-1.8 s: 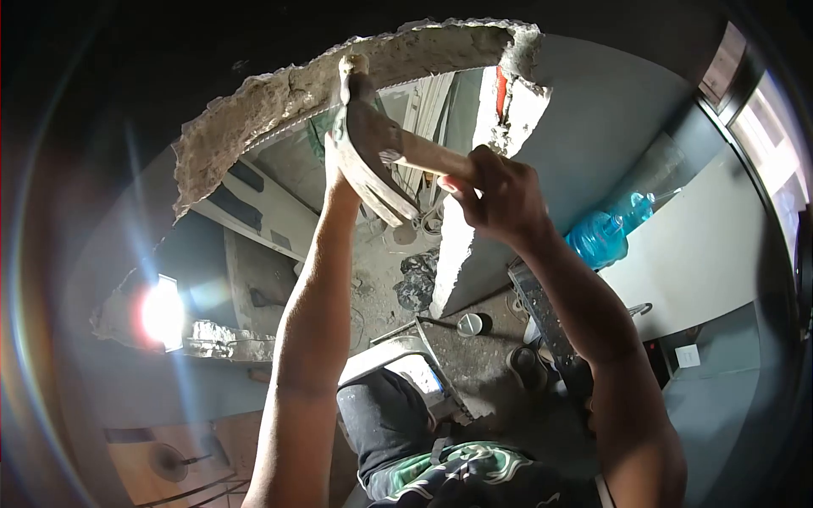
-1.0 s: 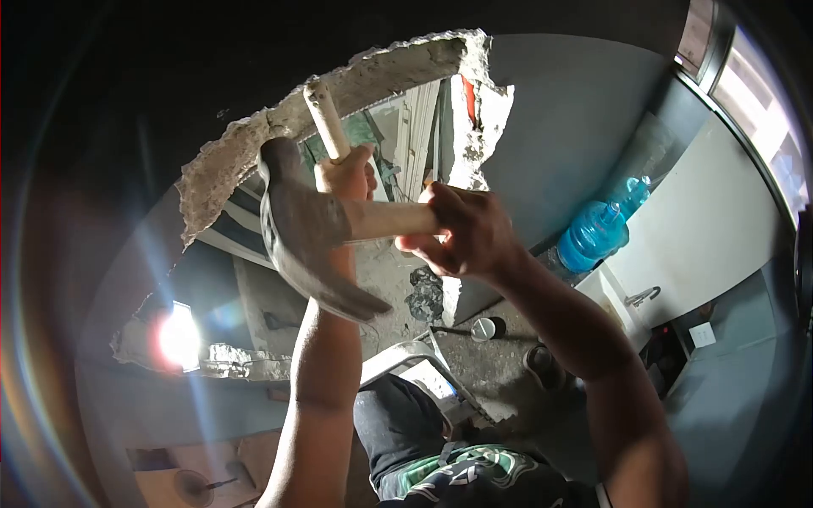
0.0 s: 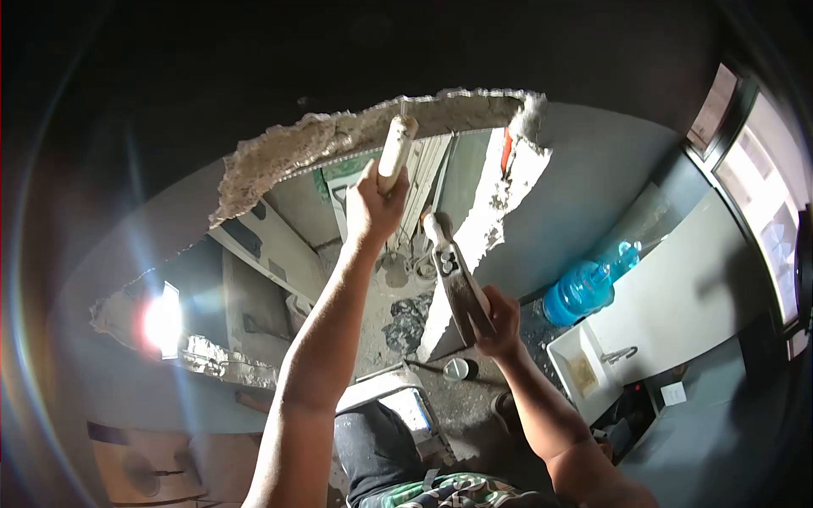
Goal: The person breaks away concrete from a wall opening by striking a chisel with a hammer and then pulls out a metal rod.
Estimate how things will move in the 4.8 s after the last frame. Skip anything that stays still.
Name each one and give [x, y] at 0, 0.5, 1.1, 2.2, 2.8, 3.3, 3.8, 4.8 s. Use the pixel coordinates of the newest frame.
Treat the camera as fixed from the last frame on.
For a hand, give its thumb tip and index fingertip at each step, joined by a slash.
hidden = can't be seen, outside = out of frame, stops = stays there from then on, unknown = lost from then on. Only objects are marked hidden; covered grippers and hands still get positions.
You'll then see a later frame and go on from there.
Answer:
claw hammer with wooden handle: [460, 282] [463, 283] [437, 194] [415, 326] [428, 183] [460, 200] [441, 201] [405, 349]
chisel with pale handle and nail tip: [393, 157] [401, 154] [403, 157] [409, 151] [407, 151] [406, 150] [411, 131] [417, 174]
left hand: [405, 168]/[392, 175] [411, 162]/[406, 174] [411, 167]/[408, 175] [420, 168]/[414, 182] [419, 174]/[406, 162] [415, 173]/[410, 181] [419, 172]/[411, 160] [415, 193]/[403, 196]
right hand: [465, 303]/[475, 301] [469, 304]/[480, 287] [454, 228]/[480, 229] [444, 294]/[480, 260] [465, 222]/[487, 224] [484, 236]/[504, 236] [472, 225]/[499, 225] [443, 361]/[474, 333]

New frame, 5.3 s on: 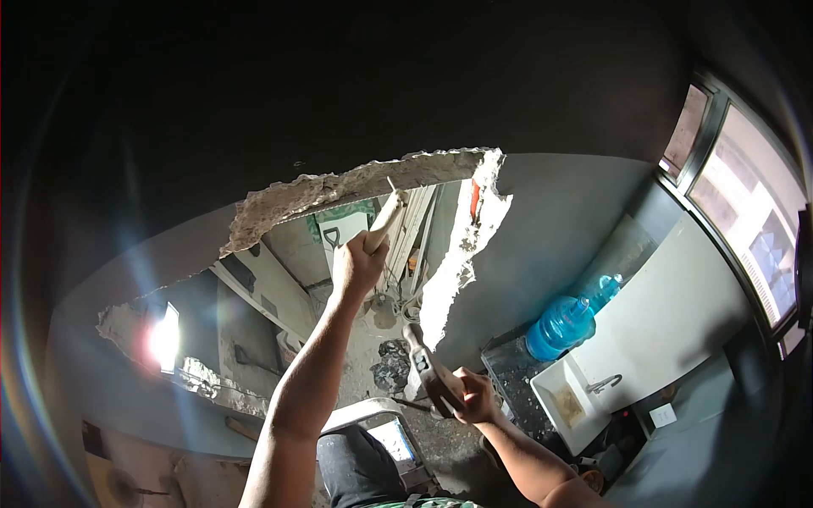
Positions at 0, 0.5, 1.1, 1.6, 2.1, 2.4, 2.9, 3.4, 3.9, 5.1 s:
claw hammer with wooden handle: [436, 373] [429, 351] [386, 271] [369, 360] [441, 327] [472, 329] [413, 231] [429, 257] [447, 285] hidden
chisel with pale handle and nail tip: [382, 222] [366, 211] [371, 198] [395, 260] [375, 208] [375, 210] [375, 207] [370, 207] [374, 204] [253, 464]
left hand: [386, 237]/[378, 241] [373, 228]/[368, 234] [375, 230]/[374, 238] [402, 276]/[390, 288] [380, 225]/[374, 230] [379, 227]/[371, 231] [375, 229]/[370, 234] [369, 230]/[357, 231] [377, 235]/[362, 243] [253, 460]/[271, 445]
right hand: [445, 387]/[454, 384] [438, 366]/[447, 365] [404, 286]/[423, 281] [401, 368]/[420, 357] [448, 350]/[460, 345] [447, 328]/[441, 313] [413, 268]/[406, 277] [420, 281]/[405, 292] [441, 302]/[422, 323] [502, 491]/[500, 492]

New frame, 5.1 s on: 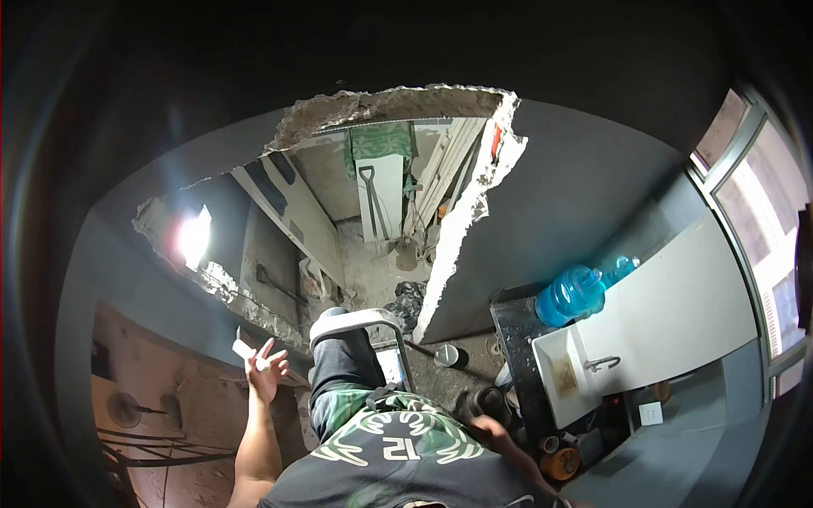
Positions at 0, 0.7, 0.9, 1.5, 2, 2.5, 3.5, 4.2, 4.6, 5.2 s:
claw hammer with wooden handle: hidden [395, 346] [382, 340] [366, 328] [372, 326] [371, 316] [434, 276] [446, 172] [431, 155] [486, 179]
chisel with pale handle and nail tip: [252, 354] [389, 297] [374, 284] [347, 282] [342, 285] [343, 285] [404, 139] [403, 114] [403, 112] [406, 119]
left hand: [253, 348]/[272, 339] [405, 291]/[419, 307] [393, 288]/[399, 306] [368, 290]/[372, 299] [364, 290]/[370, 299] [366, 291]/[371, 279] [398, 156]/[384, 152] [397, 127]/[380, 124] [399, 125]/[379, 127] [401, 130]/[379, 132]
right hand: [476, 425]/[474, 426] [452, 361]/[449, 377] [465, 449]/[466, 446] [472, 464]/[472, 461] [388, 339]/[380, 352] [368, 332]/[369, 337] [431, 308]/[432, 315] [434, 190]/[405, 193] [421, 181]/[396, 191] [459, 194]/[435, 200]

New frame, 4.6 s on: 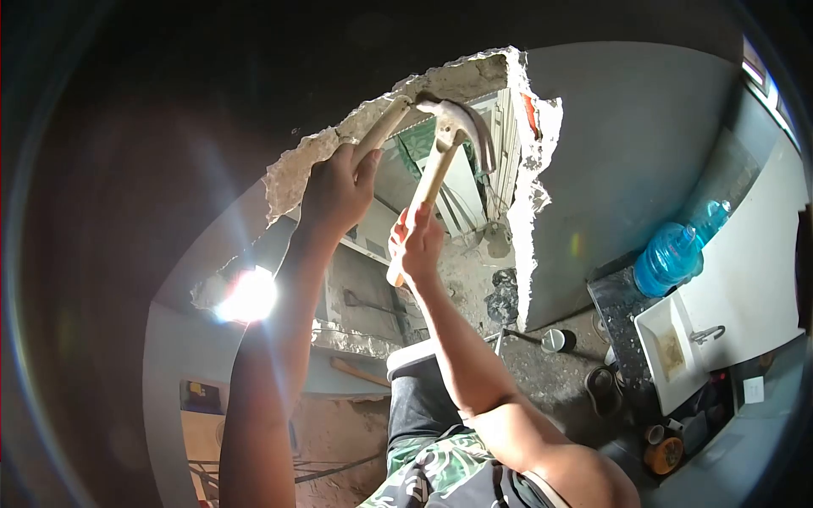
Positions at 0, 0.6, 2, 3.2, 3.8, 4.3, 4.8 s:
claw hammer with wooden handle: [436, 168] [511, 181] [484, 230] [449, 192] [438, 176] [495, 187] [535, 221]
chisel with pale handle and nail tip: [377, 132] [386, 137] [396, 175] [384, 138] [382, 135] [417, 146] [388, 135]
left hand: [375, 151]/[359, 159] [381, 156]/[363, 164] [391, 195]/[381, 183] [388, 154]/[372, 163] [382, 151]/[374, 169] [399, 148]/[394, 169] [390, 152]/[368, 167]
right hand: [431, 206]/[411, 224] [478, 214]/[452, 227] [470, 260]/[469, 264] [413, 199]/[391, 216] [418, 196]/[401, 217] [482, 206]/[456, 230] [527, 239]/[468, 218]

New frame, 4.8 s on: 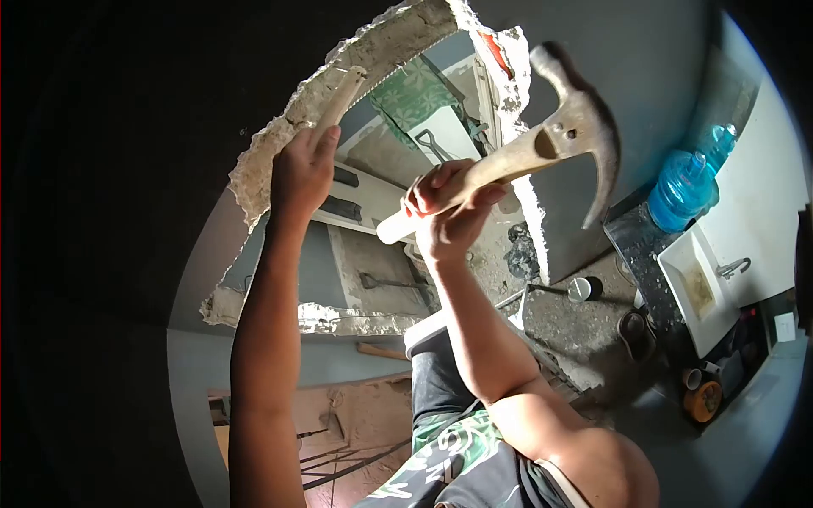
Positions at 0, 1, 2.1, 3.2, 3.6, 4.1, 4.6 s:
claw hammer with wooden handle: [511, 161] [406, 128] [559, 302] [593, 371] [561, 246] [460, 170] [404, 179]
chisel with pale handle and nail tip: [334, 108] [336, 94] [371, 235] [382, 176] [362, 94] [373, 84] [367, 67]
left hand: [338, 124]/[324, 146] [344, 105]/[332, 133] [366, 241]/[363, 254] [403, 190]/[406, 191] [379, 111]/[383, 114] [386, 98]/[395, 112] [391, 102]/[397, 107]
right hand: [504, 183]/[435, 173] [444, 129]/[404, 164] [569, 323]/[586, 325] [597, 387]/[608, 390] [560, 281]/[573, 278] [482, 168]/[486, 172] [406, 147]/[410, 147]

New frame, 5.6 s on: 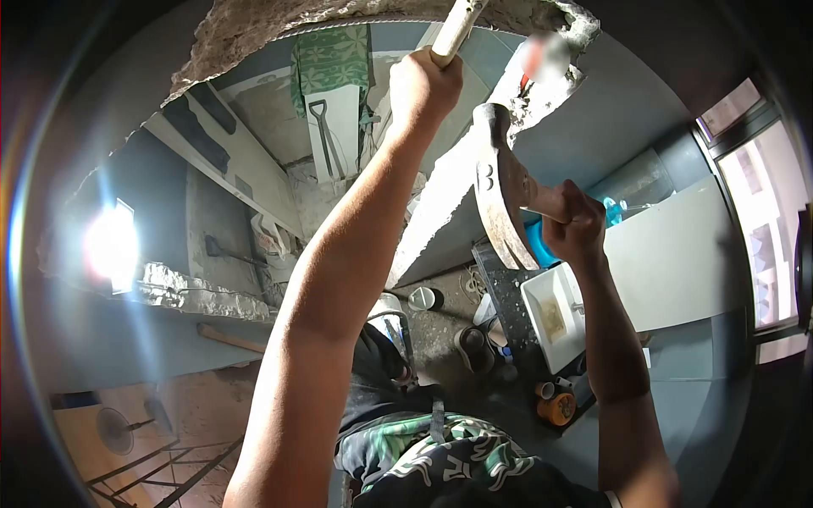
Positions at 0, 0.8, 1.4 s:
claw hammer with wooden handle: [518, 193] [504, 72] [504, 73]
right hand: [551, 192]/[560, 197] [531, 110]/[540, 113] [532, 107]/[540, 108]

